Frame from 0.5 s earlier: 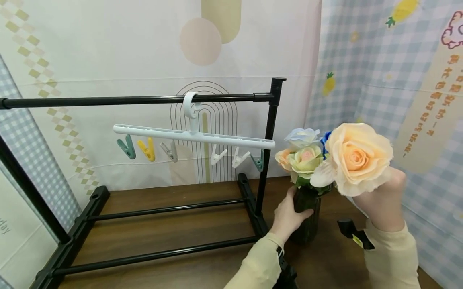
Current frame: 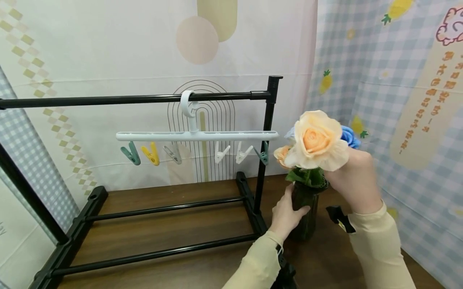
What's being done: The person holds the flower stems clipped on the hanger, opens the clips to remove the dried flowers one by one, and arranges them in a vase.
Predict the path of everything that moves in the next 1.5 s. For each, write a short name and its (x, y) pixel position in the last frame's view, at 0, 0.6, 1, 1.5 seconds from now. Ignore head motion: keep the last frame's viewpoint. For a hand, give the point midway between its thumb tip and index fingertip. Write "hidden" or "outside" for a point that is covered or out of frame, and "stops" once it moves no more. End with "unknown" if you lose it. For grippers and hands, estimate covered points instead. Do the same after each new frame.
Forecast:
large peach rose: (318, 142) (298, 163) (301, 156) (301, 154)
right hand: (322, 152) (309, 172) stops

